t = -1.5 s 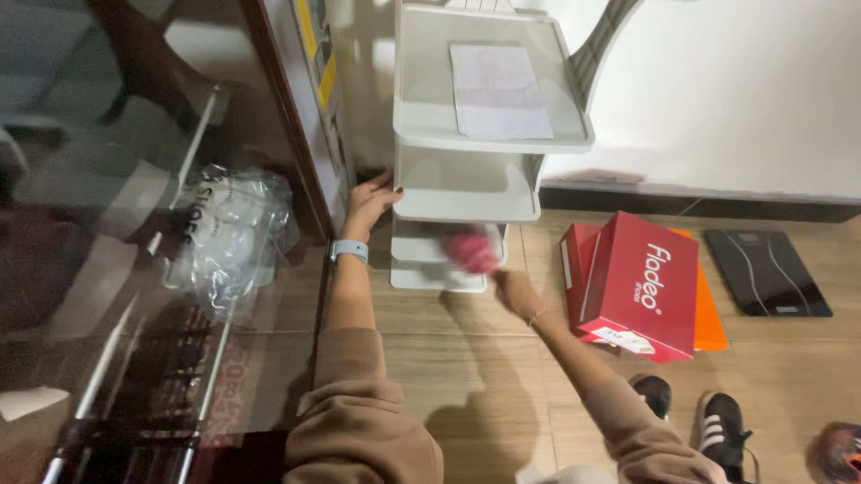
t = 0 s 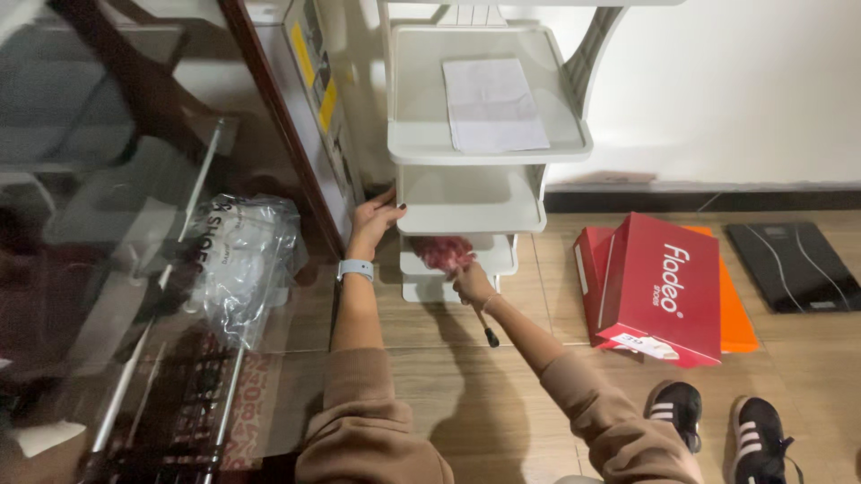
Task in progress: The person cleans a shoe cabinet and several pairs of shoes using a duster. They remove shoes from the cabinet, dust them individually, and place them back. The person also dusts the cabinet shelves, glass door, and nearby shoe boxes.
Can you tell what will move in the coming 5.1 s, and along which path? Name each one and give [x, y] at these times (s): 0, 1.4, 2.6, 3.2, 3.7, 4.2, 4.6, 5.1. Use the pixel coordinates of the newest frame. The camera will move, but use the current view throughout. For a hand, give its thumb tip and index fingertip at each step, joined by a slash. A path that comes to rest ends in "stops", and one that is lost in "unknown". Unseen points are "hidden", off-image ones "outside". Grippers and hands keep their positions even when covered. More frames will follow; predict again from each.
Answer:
red and brown feather duster: [447, 253] [438, 204] [456, 194] [493, 184] [517, 232] [583, 127] [496, 103] [454, 105]
left hand: [402, 209]/[397, 189] [402, 210]/[398, 193] [395, 209]/[393, 194] [395, 208]/[392, 193] [390, 203]/[387, 190] [491, 160]/[487, 145] [484, 166]/[474, 157] [486, 162]/[479, 151]
right hand: [460, 256]/[458, 272] [468, 220]/[466, 228] [476, 217]/[465, 228] [502, 218]/[505, 218] [555, 280]/[551, 265] [649, 215]/[638, 197] [530, 164]/[532, 159] [505, 149]/[511, 140]

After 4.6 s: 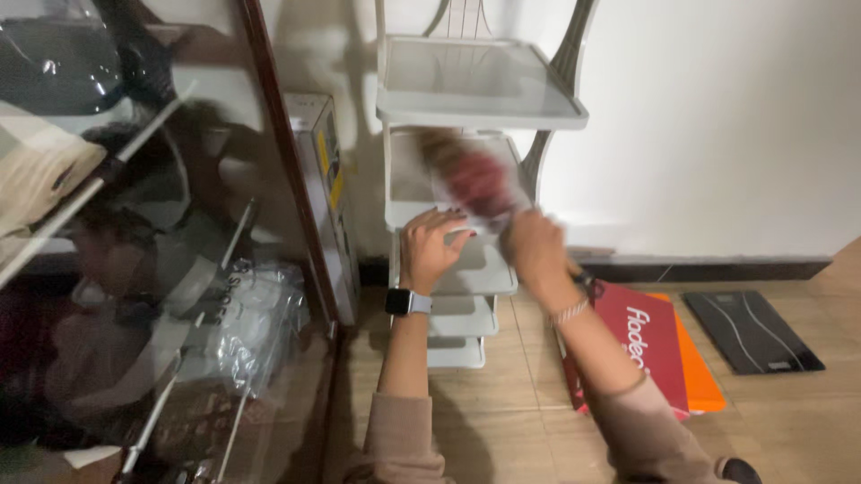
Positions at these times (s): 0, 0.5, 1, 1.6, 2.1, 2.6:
red and brown feather duster: [475, 181] [439, 183] [542, 210] [506, 252] [493, 370] [489, 326]
left hand: [467, 234]/[457, 226] [468, 231]/[462, 221] [470, 234]/[463, 222] [450, 240]/[446, 202] [449, 247]/[446, 201] [477, 247]/[458, 203]
right hand: [507, 232]/[508, 228] [484, 219]/[489, 212] [571, 291]/[574, 281] [504, 281]/[505, 281] [546, 409]/[533, 393] [494, 350]/[495, 341]

